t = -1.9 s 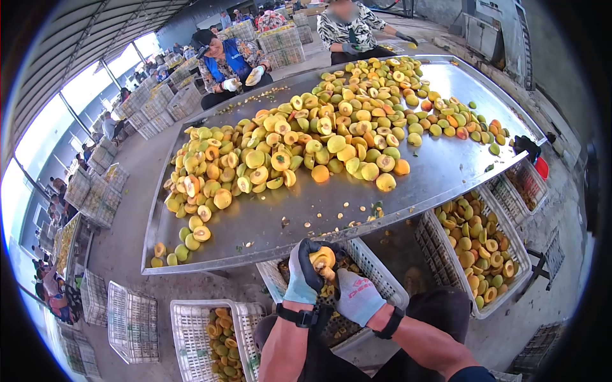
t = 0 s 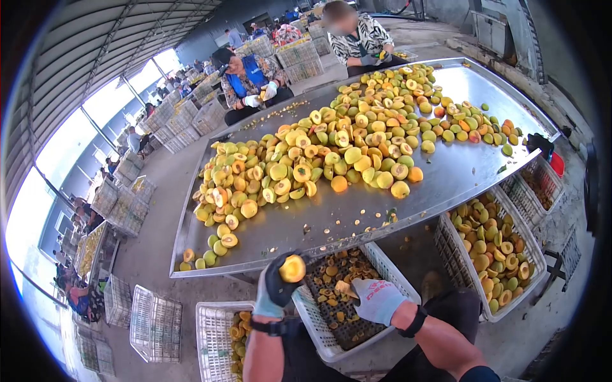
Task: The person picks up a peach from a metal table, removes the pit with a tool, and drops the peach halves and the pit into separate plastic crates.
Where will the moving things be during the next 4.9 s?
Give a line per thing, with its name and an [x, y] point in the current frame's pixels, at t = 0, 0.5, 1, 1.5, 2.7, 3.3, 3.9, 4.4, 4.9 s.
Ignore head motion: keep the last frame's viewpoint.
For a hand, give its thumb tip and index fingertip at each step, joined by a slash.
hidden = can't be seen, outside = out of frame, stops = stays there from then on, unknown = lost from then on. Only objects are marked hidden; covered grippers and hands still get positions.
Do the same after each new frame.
wooden-handled pitting tool: [345, 288] [350, 285] [367, 274] [364, 283] [344, 263] [350, 271] [344, 273] stops
yellow peach half: hidden hidden hidden [313, 207] [326, 256] [335, 257] stops
left hand: [294, 268]/[295, 255] [269, 248]/[260, 245] [313, 188]/[313, 188] [318, 210]/[312, 207] [343, 257]/[332, 246] [343, 257]/[337, 251] [344, 256]/[336, 253] [345, 262]/[342, 255] [331, 248]/[338, 248]
right hand: [357, 301]/[360, 292] [365, 297]/[365, 291] [381, 282]/[380, 279] [377, 286]/[376, 281] [349, 280]/[353, 273] [350, 288]/[355, 277] [345, 291]/[351, 280] [345, 291]/[349, 282] [336, 293]/[338, 286]

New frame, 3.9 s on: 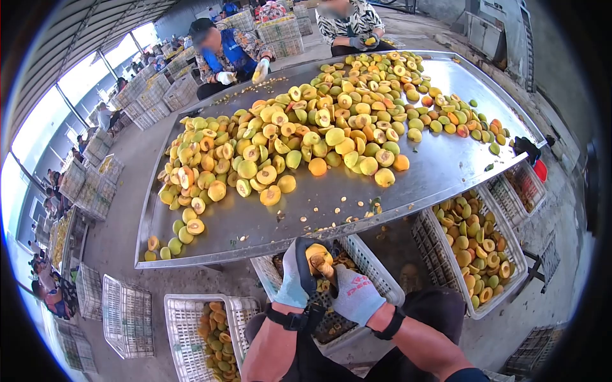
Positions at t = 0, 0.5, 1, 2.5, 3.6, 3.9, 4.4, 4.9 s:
wooden-handled pitting tool: [327, 271] [326, 272] [329, 273] [333, 271] [351, 263] [334, 267] [329, 266] [332, 261]
yellow peach half: [318, 258] [317, 258] [318, 254] [265, 272] hidden hidden hidden hidden
yellow peach half: [271, 196] [271, 196] [271, 196] [271, 196] [293, 208] [304, 239] [316, 253] [315, 250]
left hand: [330, 254]/[319, 249] [329, 259]/[326, 250] [312, 243]/[321, 242] [263, 265]/[263, 257] [290, 207]/[287, 207] [288, 225]/[302, 222] [328, 249]/[321, 233] [331, 247]/[326, 232]
right hand: [329, 292]/[335, 279] [329, 291]/[332, 280] [322, 298]/[322, 288] [340, 285]/[345, 276] [362, 278]/[366, 268] [343, 284]/[348, 275] [332, 285]/[338, 271] [335, 285]/[340, 271]

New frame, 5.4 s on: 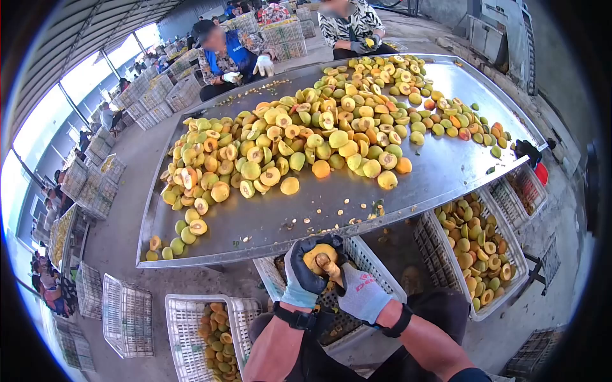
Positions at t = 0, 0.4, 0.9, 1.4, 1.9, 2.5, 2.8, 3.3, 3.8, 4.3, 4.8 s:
wooden-handled pitting tool: [331, 269] [331, 273] [326, 273] [337, 277] [328, 271] [327, 277] [332, 279] [334, 279] [336, 289] [340, 292] hidden
yellow peach half: [319, 258] [321, 254] [319, 254] [310, 245] [318, 251] [325, 261] [330, 262] [328, 251] [272, 260] hidden hidden
left hand: [329, 259]/[324, 247] [308, 247]/[321, 237] [324, 254]/[320, 242] [313, 240]/[315, 225] [330, 251]/[324, 238] [336, 267]/[331, 253] [341, 266]/[336, 254] [319, 242]/[330, 235] [264, 246]/[271, 240] [253, 269]/[246, 260] unknown
right hand: [338, 292]/[341, 278] [327, 294]/[328, 278] [324, 294]/[325, 279] [351, 297]/[354, 284] [327, 290]/[331, 278] [333, 295]/[329, 280] [341, 300]/[337, 286] [331, 303]/[331, 299] [355, 299]/[350, 288] [353, 306]/[348, 300] unknown

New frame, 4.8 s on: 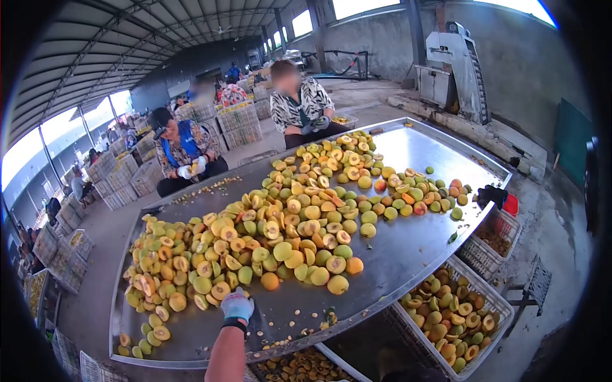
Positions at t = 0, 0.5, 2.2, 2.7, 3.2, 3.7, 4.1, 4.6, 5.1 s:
yellow peach half: [238, 311] [236, 322] [278, 372] [275, 370] [270, 373] [271, 375] [271, 377] [274, 372] outside

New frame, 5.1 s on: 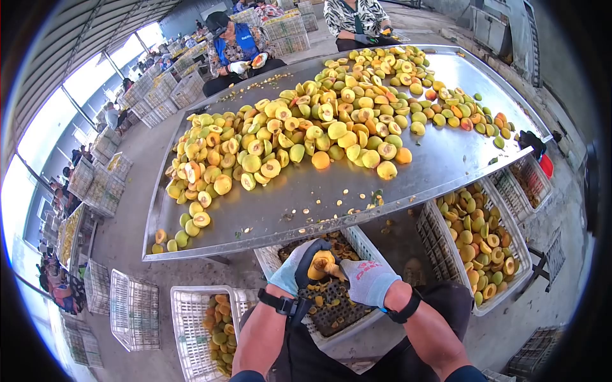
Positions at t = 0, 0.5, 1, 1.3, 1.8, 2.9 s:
wooden-handled pitting tool: [334, 270] [337, 270] [334, 259] [326, 264] [336, 264] [398, 243]
yellow peach half: [321, 265] [325, 258] [326, 240] [319, 245] [297, 254] hidden
left hand: [331, 269]/[328, 248] [331, 249]/[336, 249] [321, 227]/[328, 209] [311, 233]/[325, 228] [310, 256]/[303, 241] [402, 175]/[392, 162]
right hand: [350, 285]/[348, 276] [352, 283]/[350, 276] [327, 279]/[328, 275] [321, 285]/[322, 283] [339, 283]/[343, 274] [398, 259]/[399, 253]

